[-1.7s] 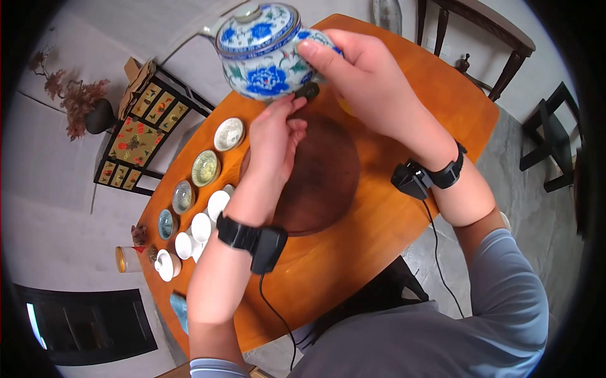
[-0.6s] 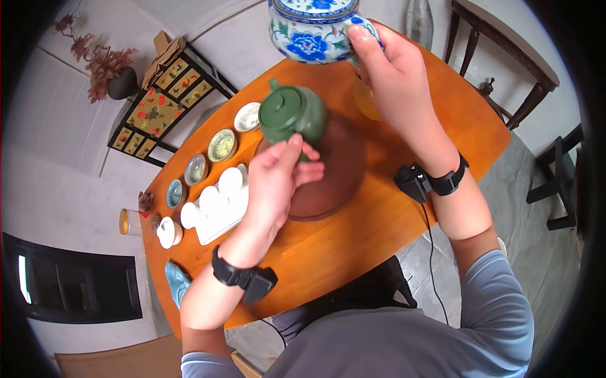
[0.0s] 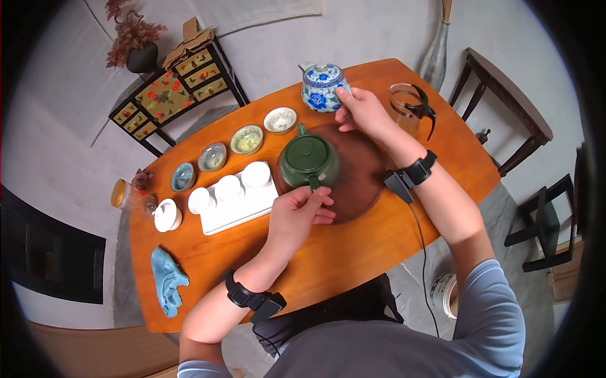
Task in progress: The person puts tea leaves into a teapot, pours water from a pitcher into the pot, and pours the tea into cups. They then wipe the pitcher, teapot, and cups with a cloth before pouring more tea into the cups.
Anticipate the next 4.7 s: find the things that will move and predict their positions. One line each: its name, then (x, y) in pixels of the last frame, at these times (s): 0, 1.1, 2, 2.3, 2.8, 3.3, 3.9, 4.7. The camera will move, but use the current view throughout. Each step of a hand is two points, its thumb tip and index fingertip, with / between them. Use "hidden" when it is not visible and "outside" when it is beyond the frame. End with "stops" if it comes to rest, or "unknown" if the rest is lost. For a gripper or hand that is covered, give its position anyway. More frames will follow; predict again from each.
blue and white floral teapot: (324, 89) (327, 101) stops
green teapot: (310, 163) (305, 165) (302, 171) (303, 176) (313, 172) (311, 167) stops
green teapot lid: (307, 153) (307, 154) (307, 157) (309, 163) (320, 156) stops
left hand: (321, 189)/(328, 198) (310, 228)/(312, 219) (307, 232)/(310, 225) (309, 233)/(310, 225) (309, 233)/(309, 226) (310, 233)/(312, 226) (272, 245)/(274, 233) (229, 232)/(224, 230)
right hand: (339, 88)/(337, 105) (343, 103)/(352, 110) (307, 194)/(302, 139) (318, 188)/(305, 149) (344, 163)/(314, 147) (331, 142)/(310, 139) (326, 137)/(318, 131) (325, 136)/(322, 131)

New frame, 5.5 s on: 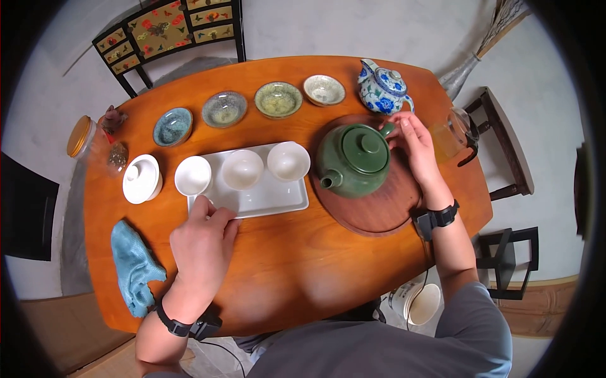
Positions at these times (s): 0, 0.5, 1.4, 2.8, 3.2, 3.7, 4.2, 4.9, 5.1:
green teapot lid: (365, 148) (365, 148) (371, 143) (411, 158) (399, 144) (405, 157) stops
clear tea leaf jar with red label: (99, 147) (99, 147) (99, 147) (99, 147) (99, 147) (99, 147) (99, 150) (84, 161) (312, 220)
gold jar lid: (79, 136) (79, 136) (79, 136) (79, 136) (79, 136) (79, 136) (83, 133) (46, 103) (327, 142)
left hand: (232, 223)/(227, 219) (240, 224)/(232, 222) (266, 235)/(258, 236) (268, 236)/(261, 236) (258, 227)/(246, 234) (84, 144)/(59, 159) (109, 138)/(75, 151) (96, 154)/(46, 112) (337, 247)/(280, 113)
right hand: (401, 120)/(389, 120) (397, 123)/(386, 116) (381, 155)/(381, 136) (416, 161)/(409, 154) (411, 157)/(412, 133) (422, 184)/(430, 145) (418, 227)/(427, 153) (414, 279)/(405, 137) (432, 303)/(482, 117)

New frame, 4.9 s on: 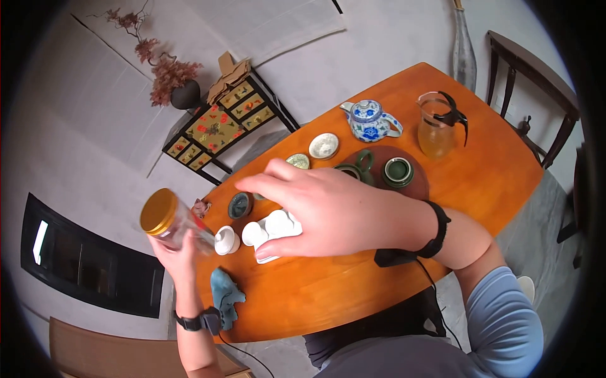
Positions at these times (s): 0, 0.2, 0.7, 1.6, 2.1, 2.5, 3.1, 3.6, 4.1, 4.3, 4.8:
clear tea leaf jar with red label: (183, 230) (250, 235) (295, 235) (311, 173) (305, 166) (291, 172) (279, 198) (284, 240) (280, 277) (282, 237) (284, 284)
gold jar lid: (159, 211) (246, 206) (299, 186) (362, 61) (353, 69) (305, 127) (298, 168) (298, 199) (294, 221) (282, 194) (275, 225)
left hand: (188, 227)/(159, 213) (279, 249)/(231, 201) (304, 246)/(283, 181) (303, 196)/(310, 150) (298, 191)/(299, 145) (306, 189)/(268, 144) (312, 220)/(263, 167) (313, 257)/(276, 201) (296, 289)/(302, 226) (303, 249)/(263, 193) (272, 290)/(305, 231)
right hand: (268, 252)/(259, 194) (261, 259)/(242, 183) (294, 205)/(273, 178) (349, 74)/(329, 42) (343, 83)/(320, 53) (293, 135)/(284, 111) (283, 181)/(260, 157) (291, 224)/(255, 210) (290, 250)/(251, 242) (265, 209)/(246, 200) (285, 234)/(250, 248)

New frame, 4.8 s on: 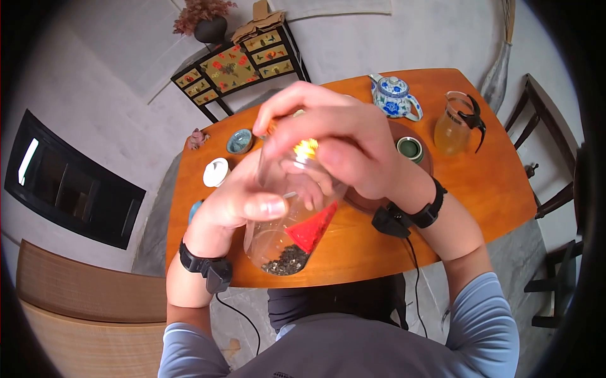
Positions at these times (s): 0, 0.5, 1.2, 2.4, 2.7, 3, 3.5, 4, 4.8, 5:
clear tea leaf jar with red label: (292, 210) (283, 169) (231, 152) (194, 147) stops
gold jar lid: (303, 140) (298, 135) (216, 113) (180, 139) stops
glass pitcher with black handle: (455, 124) (455, 124) (455, 124) (455, 124) (455, 124) (455, 124) (455, 124) (455, 124) (451, 131) (426, 141)
left hand: (284, 208)/(323, 163) (304, 179)/(259, 95) (236, 149)/(197, 98) (192, 152)/(166, 139) (172, 161)/(160, 153) (318, 232)/(310, 226) (337, 235)/(313, 237) (337, 231)/(316, 236) stops
right hand: (313, 149)/(273, 152) (282, 144)/(280, 120) (321, 118)/(341, 117) (349, 86)/(354, 94) (345, 93)/(346, 99) (329, 132)/(327, 131) (433, 190)/(433, 190) (485, 125)/(478, 131) (478, 122)/(480, 137) (455, 124)/(459, 137)

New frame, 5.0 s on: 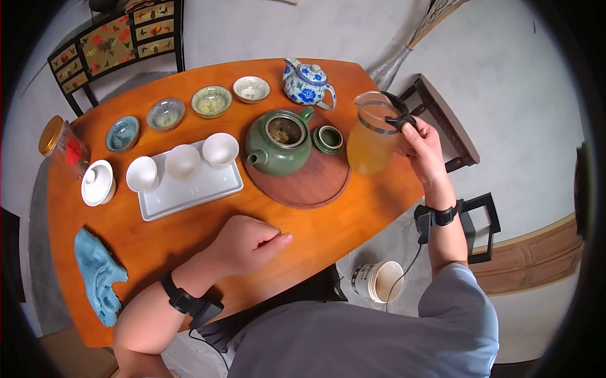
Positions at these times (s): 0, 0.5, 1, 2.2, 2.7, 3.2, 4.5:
glass pitcher with black handle: (374, 134) (324, 142) (309, 142) (313, 132) (315, 130) (320, 127) (323, 130)
right hand: (404, 123)/(402, 133) (363, 114)/(372, 128) (342, 113)/(353, 123) (343, 102)/(353, 107) (344, 100)/(356, 107) (345, 101)/(357, 105) (340, 106)/(356, 109)

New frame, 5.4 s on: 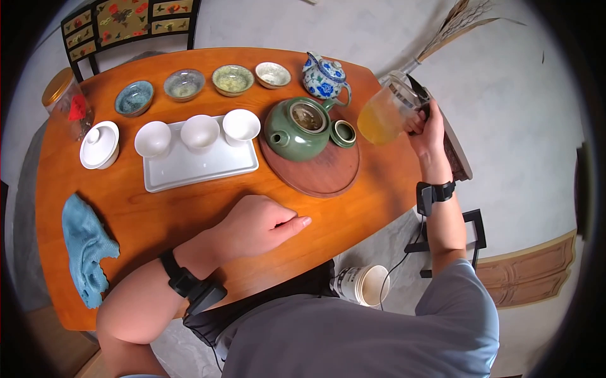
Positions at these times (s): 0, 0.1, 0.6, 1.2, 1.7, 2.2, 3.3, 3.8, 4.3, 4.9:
green teapot lid: (343, 133) (343, 133) (343, 133) (343, 133) (344, 130) (339, 99) (312, 114) (313, 117) (313, 118) (318, 120)
left hand: (304, 223)/(272, 230) (303, 223)/(271, 229) (303, 221)/(272, 227) (304, 221)/(275, 230) (301, 221)/(273, 227) (305, 222)/(275, 230) (301, 229)/(274, 230) (334, 232)/(316, 231) (330, 223)/(300, 217) (328, 210)/(299, 207)
right hand: (429, 93)/(425, 114) (428, 101)/(422, 120) (414, 114)/(404, 126) (348, 140)/(354, 113) (342, 145)/(336, 115) (332, 121)/(340, 79) (325, 120)/(328, 106) (327, 123)/(330, 114) (327, 122)/(338, 119) (330, 123)/(339, 128)

